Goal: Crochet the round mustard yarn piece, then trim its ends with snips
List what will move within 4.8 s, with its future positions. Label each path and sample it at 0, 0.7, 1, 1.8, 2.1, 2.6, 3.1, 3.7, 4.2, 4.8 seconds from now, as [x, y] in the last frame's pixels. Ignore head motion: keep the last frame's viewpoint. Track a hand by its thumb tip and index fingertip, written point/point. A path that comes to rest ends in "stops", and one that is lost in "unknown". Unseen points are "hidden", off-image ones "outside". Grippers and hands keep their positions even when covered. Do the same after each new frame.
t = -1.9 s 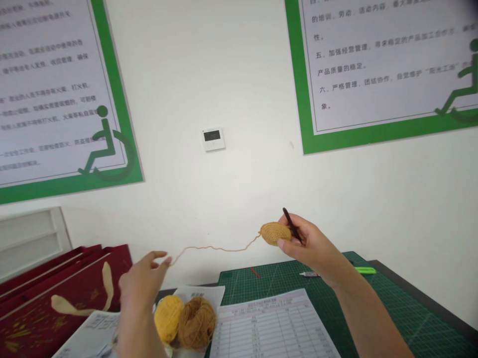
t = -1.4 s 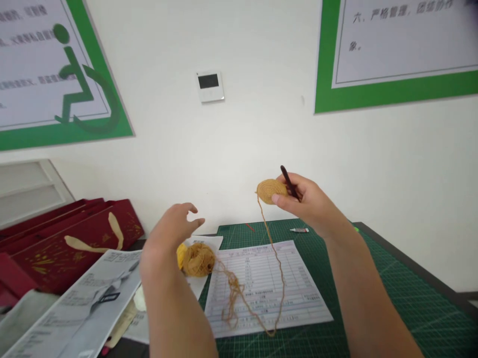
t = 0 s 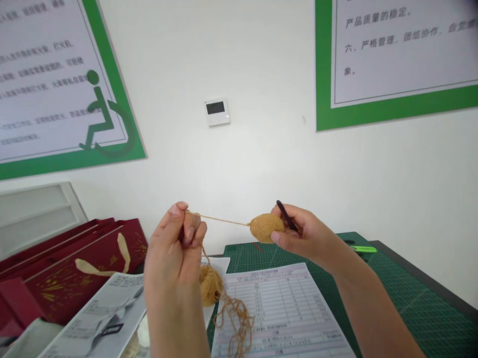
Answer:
round mustard crochet piece: [266, 228] [269, 223] [265, 219] [247, 217] [250, 215] [246, 214] [253, 216] [254, 214] [248, 211] [242, 220]
dark-handled crochet hook: [288, 220] [291, 215] [290, 213] [273, 213] [274, 213] [273, 213] [282, 213] [282, 214] [281, 214] [303, 207]
mustard yarn strand: [213, 219] [197, 229] [190, 233] [224, 222] [227, 217] [228, 234] [225, 224] [215, 211] [227, 193] [216, 198]
right hand: [266, 235]/[273, 230] [268, 233]/[272, 225] [263, 229]/[267, 221] [252, 212]/[253, 219] [254, 209]/[251, 213] [248, 217]/[245, 220] [257, 205]/[261, 219] [260, 204]/[266, 218] [255, 207]/[251, 215] [286, 190]/[277, 204]

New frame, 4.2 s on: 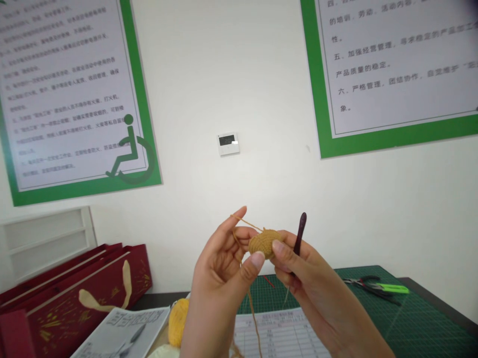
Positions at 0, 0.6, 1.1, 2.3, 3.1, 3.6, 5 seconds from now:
round mustard crochet piece: [264, 244] [259, 253] [261, 257] [255, 259] [259, 261] [264, 262] [280, 271]
dark-handled crochet hook: [297, 248] [317, 240] [333, 243] [330, 251] [324, 245] [311, 247] [296, 239]
mustard yarn strand: [243, 224] [232, 229] [235, 230] [237, 231] [238, 229] [234, 227] [252, 231]
left hand: [262, 250]/[244, 211] [258, 246]/[239, 216] [260, 247]/[244, 217] [263, 248]/[246, 219] [269, 248]/[248, 217] [270, 251]/[242, 215] [248, 238]/[250, 221]
right hand: [270, 239]/[266, 246] [299, 222]/[291, 236] [326, 222]/[296, 238] [303, 236]/[298, 262] [298, 228]/[296, 259] [283, 239]/[287, 251] [293, 231]/[284, 243]

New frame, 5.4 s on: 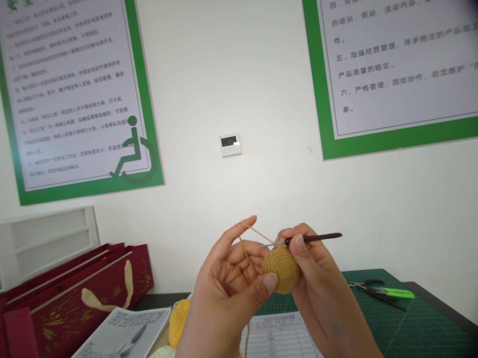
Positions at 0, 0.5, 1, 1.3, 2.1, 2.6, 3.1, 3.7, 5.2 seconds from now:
round mustard crochet piece: [281, 270] [287, 266] [286, 263] [286, 264] [276, 267] [272, 264] [274, 268] [276, 272] [276, 272]
dark-handled crochet hook: [303, 240] [303, 236] [306, 236] [308, 236] [313, 244] [313, 245] [314, 245] [314, 245] [310, 242]
left hand: [280, 273]/[253, 219] [286, 282]/[256, 221] [276, 264]/[257, 222] [274, 263]/[258, 223] [277, 260]/[251, 219] [278, 259]/[248, 219] [279, 262]/[249, 217] [276, 258]/[249, 218] [277, 258]/[248, 216]
right hand: [299, 232]/[288, 243] [299, 227]/[288, 238] [302, 229]/[294, 237] [302, 228]/[294, 237] [293, 245]/[288, 249] [294, 245]/[289, 249] [293, 243]/[289, 249] [289, 247]/[288, 250] [291, 240]/[286, 244]

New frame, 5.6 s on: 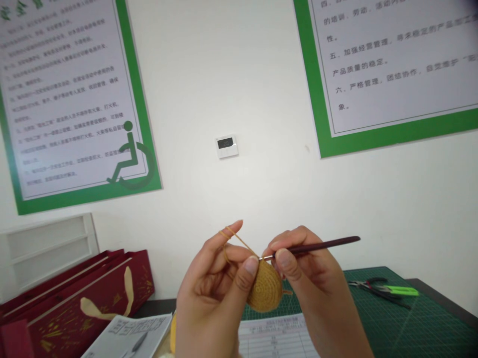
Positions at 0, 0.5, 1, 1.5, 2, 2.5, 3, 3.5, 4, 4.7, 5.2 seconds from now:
round mustard crochet piece: [264, 285] [246, 274] [254, 270] [259, 272] [260, 274] [260, 272] [261, 272] [257, 269] [257, 268] [256, 270] [259, 271]
dark-handled crochet hook: [306, 249] [284, 240] [289, 249] [291, 250] [292, 250] [293, 250] [293, 249] [287, 244] [287, 242] [286, 246] [291, 248]
mustard yarn strand: [235, 235] [208, 236] [227, 236] [233, 236] [233, 239] [233, 237] [233, 237] [227, 235] [225, 234] stops
left hand: [257, 252]/[238, 225] [237, 246]/[211, 224] [250, 254]/[233, 227] [254, 259]/[239, 230] [256, 258]/[241, 231] [255, 262]/[238, 228] [256, 262]/[239, 228] [249, 250]/[234, 225] [248, 248]/[231, 225] [246, 249]/[228, 226] [248, 249]/[227, 224]
right hand: [278, 249]/[276, 256] [257, 272]/[258, 269] [261, 271]/[265, 264] [266, 270]/[269, 266] [269, 271]/[270, 264] [269, 269]/[269, 266] [270, 268]/[269, 264] [268, 268]/[270, 264] [266, 264]/[268, 263] [266, 264]/[264, 266] [268, 261]/[266, 267]

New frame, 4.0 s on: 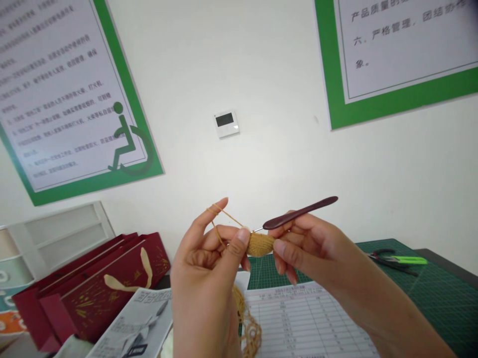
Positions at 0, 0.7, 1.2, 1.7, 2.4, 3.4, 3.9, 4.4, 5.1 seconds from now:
round mustard crochet piece: [259, 245] [258, 247] [261, 248] [260, 251] [259, 256] [258, 253] [258, 252] stops
dark-handled crochet hook: [294, 215] [293, 220] [300, 221] [300, 222] [299, 228] [298, 226] [295, 226] [297, 226] [290, 221]
mustard yarn strand: [221, 210] [218, 210] [217, 209] [217, 210] [216, 212] [213, 212] [212, 212] [213, 212] [208, 212]
left hand: [247, 224]/[228, 200] [245, 224]/[224, 201] [248, 225]/[222, 199] [247, 227]/[222, 201] [250, 228]/[222, 202] [249, 230]/[219, 203] [247, 229]/[218, 203] [248, 228]/[218, 203] [244, 227]/[213, 201]
right hand: [270, 240]/[272, 239] [269, 240]/[268, 243] [271, 237]/[270, 243] [269, 239]/[270, 255] [269, 246]/[287, 275] [272, 245]/[261, 249] [272, 248]/[281, 272] [270, 247]/[265, 263] [271, 245]/[265, 250]

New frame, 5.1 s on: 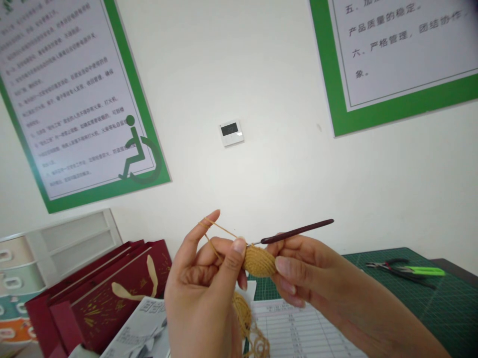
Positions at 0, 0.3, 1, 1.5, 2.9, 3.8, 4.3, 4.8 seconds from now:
dark-handled crochet hook: [291, 233] [298, 236] [302, 241] [298, 257] [280, 263] [280, 252] stops
mustard yarn strand: [214, 224] [216, 223] [217, 224] [218, 222] [230, 218] [235, 216] [239, 217] [239, 216]
left hand: [247, 239]/[218, 213] [252, 241]/[221, 212] [253, 241]/[222, 212] [249, 235]/[223, 210] [252, 233]/[233, 209] [269, 254]/[237, 206] [269, 260]/[242, 209] [271, 261]/[242, 208]
right hand: [273, 257]/[268, 261] [269, 252]/[267, 260] [270, 255]/[268, 266] [258, 251]/[267, 274] [256, 266]/[253, 263] [267, 260]/[271, 256] [272, 262]/[276, 257] [271, 263]/[276, 254]

